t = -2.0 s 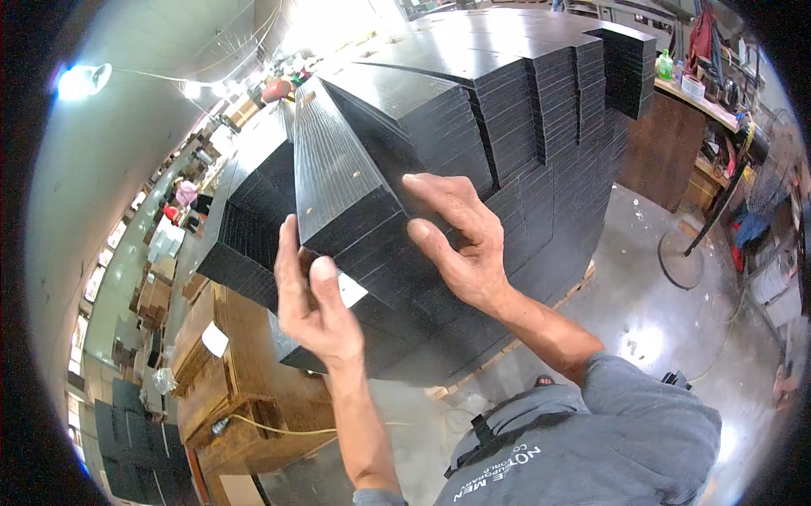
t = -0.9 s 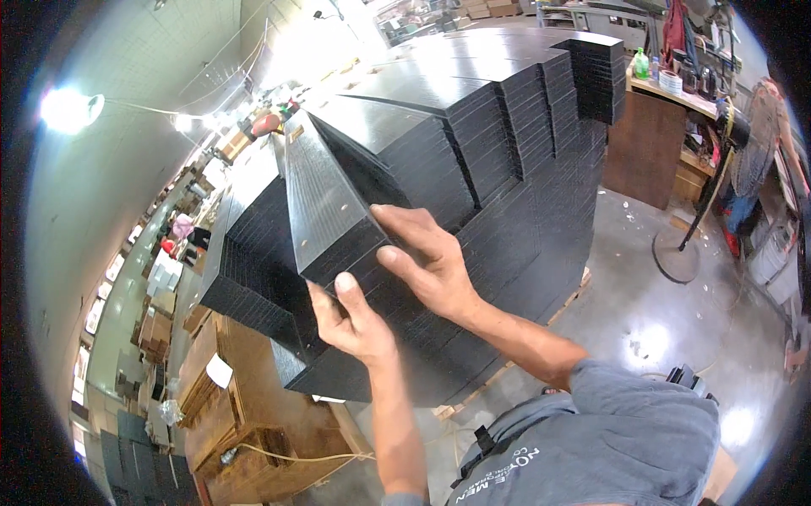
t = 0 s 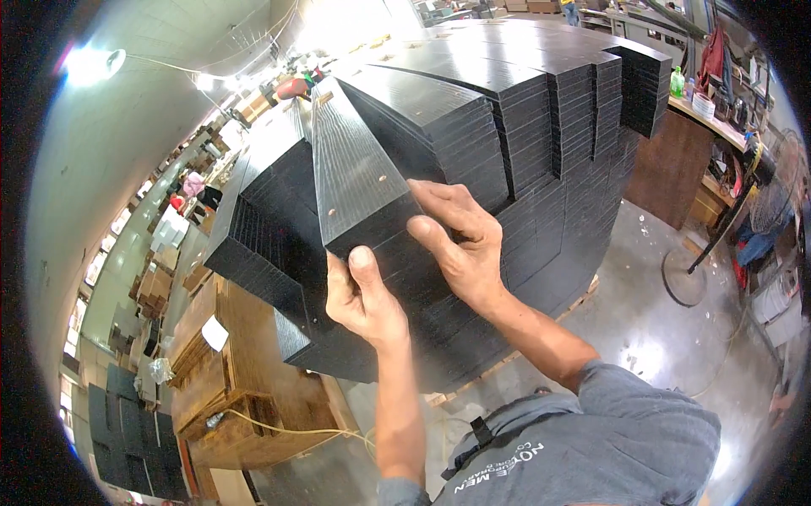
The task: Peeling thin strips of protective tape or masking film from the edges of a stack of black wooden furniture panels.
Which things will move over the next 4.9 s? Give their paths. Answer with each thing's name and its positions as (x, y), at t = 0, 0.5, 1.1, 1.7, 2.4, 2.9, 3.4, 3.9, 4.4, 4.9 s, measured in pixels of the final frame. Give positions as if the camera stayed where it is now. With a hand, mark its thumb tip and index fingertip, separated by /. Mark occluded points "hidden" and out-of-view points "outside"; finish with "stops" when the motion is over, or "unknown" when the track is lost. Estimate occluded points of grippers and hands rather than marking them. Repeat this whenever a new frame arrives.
left hand: (352, 248)/(354, 233) (385, 272)/(361, 252) (394, 268)/(366, 247) (394, 266)/(357, 248) (392, 280)/(375, 256) (420, 289)/(387, 271) (415, 292)/(391, 272) (404, 290)/(388, 269) (417, 291)/(397, 271) (417, 292)/(388, 271)
right hand: (409, 226)/(413, 186) (442, 276)/(445, 235) (422, 259)/(426, 211) (425, 251)/(428, 208) (426, 267)/(431, 220) (443, 294)/(444, 243) (440, 284)/(441, 240) (440, 281)/(442, 242) (441, 286)/(439, 232) (445, 282)/(442, 240)

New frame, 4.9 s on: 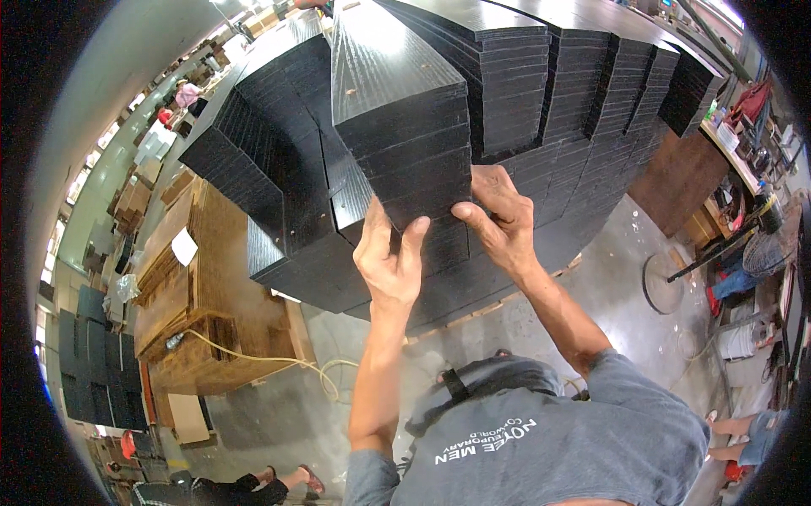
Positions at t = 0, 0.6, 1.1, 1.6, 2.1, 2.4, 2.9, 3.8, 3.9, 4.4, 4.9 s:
left hand: (421, 218)/(391, 190) (403, 219)/(392, 204) (417, 228)/(394, 203) (424, 227)/(408, 207) (417, 227)/(404, 212) (406, 229)/(403, 238) (402, 240)/(397, 223) (422, 210)/(380, 178) (423, 209)/(379, 178) (413, 205)/(382, 177) (368, 147)/(320, 107)
right hand: (453, 213)/(461, 167) (458, 209)/(460, 172) (450, 229)/(463, 180) (450, 226)/(464, 181) (453, 223)/(469, 186) (457, 224)/(463, 194) (467, 220)/(467, 195) (468, 195)/(472, 174) (468, 195)/(471, 171) (467, 197)/(470, 168) (480, 125)/(484, 74)

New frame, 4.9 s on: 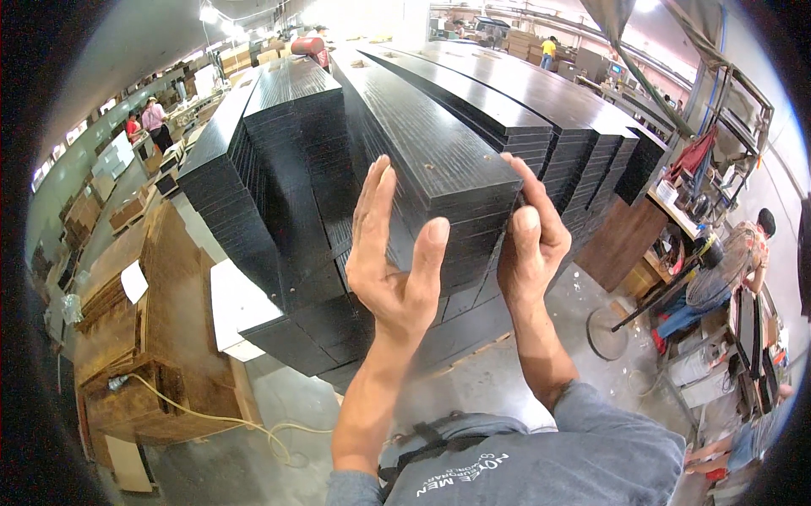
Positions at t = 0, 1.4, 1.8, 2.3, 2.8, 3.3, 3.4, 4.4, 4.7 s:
thin metal scraper blade: (336, 252) (336, 252) (336, 252) (336, 252) (336, 252) (336, 252) (336, 252) (348, 285) (352, 295)
left hand: (433, 218)/(385, 170) (425, 230)/(397, 196) (414, 302)/(390, 281) (415, 302)/(393, 281) (427, 292)/(403, 267) (427, 292)/(399, 266) (425, 293)/(400, 268) (357, 295)/(328, 262) (328, 318)/(327, 307)
right hand: (516, 210)/(516, 167) (494, 216)/(503, 186) (462, 298)/(467, 272) (458, 292)/(466, 258) (455, 289)/(465, 242) (461, 286)/(462, 260) (464, 284)/(464, 258) (446, 348)/(441, 345) (433, 348)/(428, 347)

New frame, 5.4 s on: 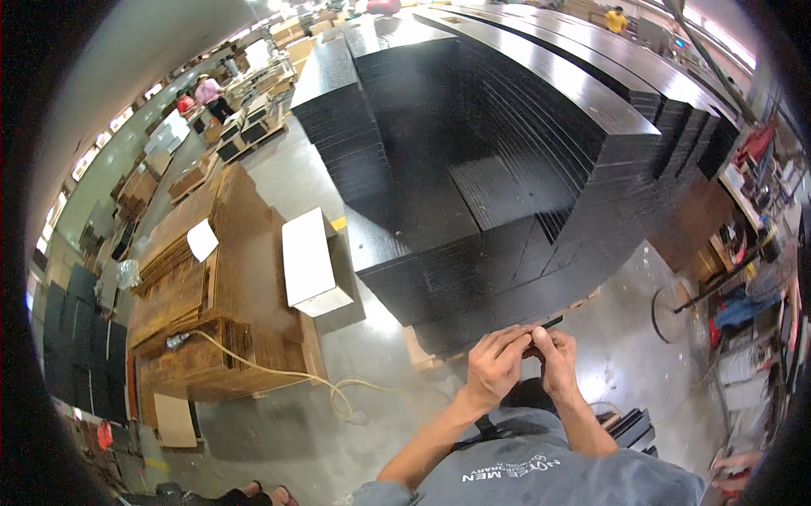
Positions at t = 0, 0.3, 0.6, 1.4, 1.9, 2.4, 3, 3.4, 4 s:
thin metal scraper blade: (542, 326) (542, 330) (551, 327) (592, 287) (644, 213) (618, 155) (628, 165) (653, 190) (644, 180)
left hand: (519, 345)/(527, 333) (527, 349)/(522, 337) (535, 348)/(534, 349) (583, 311)/(583, 321) (626, 222)/(627, 206) (627, 123)/(619, 108) (623, 118)/(620, 109) (631, 126)/(627, 117) (628, 124)/(626, 116)
right hand: (539, 332)/(523, 332) (547, 329)/(535, 338) (557, 329)/(545, 328) (609, 281)/(597, 285) (673, 193)/(661, 213) (667, 135)/(654, 102) (668, 150)/(665, 123) (683, 191)/(666, 140) (650, 196)/(653, 187)

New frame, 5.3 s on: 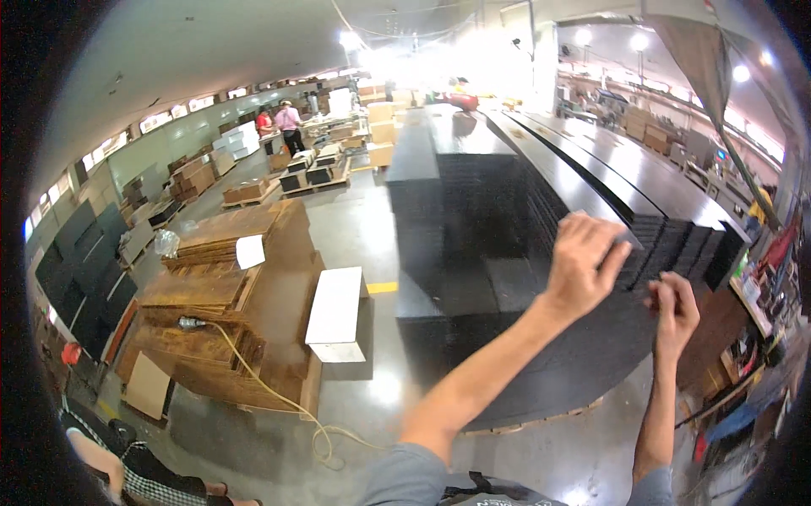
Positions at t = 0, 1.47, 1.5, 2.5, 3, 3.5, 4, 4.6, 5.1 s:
thin metal scraper blade: hidden (651, 268) (652, 267) (634, 288) (630, 296) (604, 324) (638, 321) (644, 323) (632, 304)
left hand: (626, 245)/(622, 230) (629, 246)/(630, 240) (628, 246)/(629, 241) (626, 244)/(629, 239) (628, 248)/(630, 243) (626, 243)/(627, 239) (608, 323)/(621, 302) (634, 341)/(642, 320) (619, 312)/(613, 323)
right hand: (667, 285)/(664, 273) (664, 251)/(653, 269) (662, 248)/(651, 270) (645, 272)/(631, 289) (643, 277)/(630, 296) (619, 315)/(611, 329) (641, 318)/(636, 330) (647, 315)/(642, 327) (644, 286)/(633, 307)

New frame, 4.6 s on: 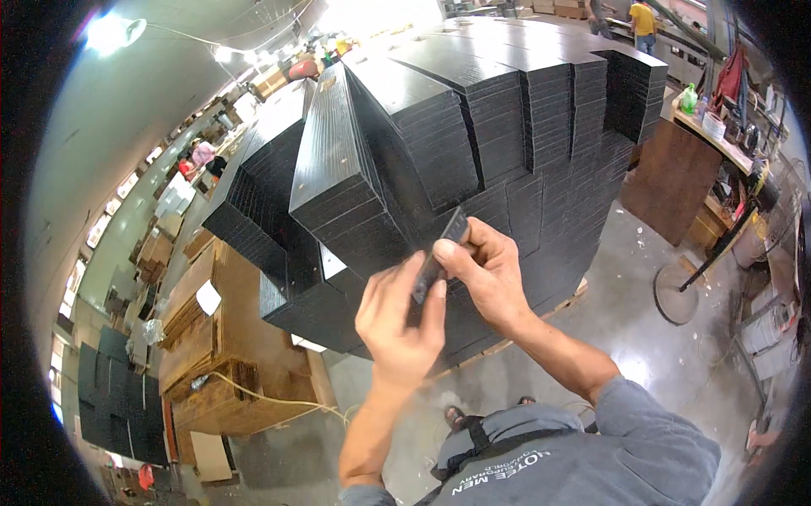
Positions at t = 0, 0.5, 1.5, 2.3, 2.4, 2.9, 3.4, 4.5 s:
thin metal scraper blade: (438, 256) (409, 239) (398, 229) (355, 192) (353, 188) (359, 195) (369, 205) (366, 209)
left hand: (432, 283)/(421, 258) (387, 258)/(394, 271) (369, 241)/(380, 256) (342, 213)/(340, 192) (341, 209)/(339, 188) (346, 213)/(344, 193) (359, 224)/(359, 207) (355, 232)/(359, 217)
right hand: (438, 244)/(446, 258) (409, 213)/(416, 240) (423, 217)/(407, 200) (386, 181)/(361, 171) (386, 178)/(365, 168) (387, 182)/(371, 173) (397, 197)/(385, 190) (397, 204)/(389, 199)

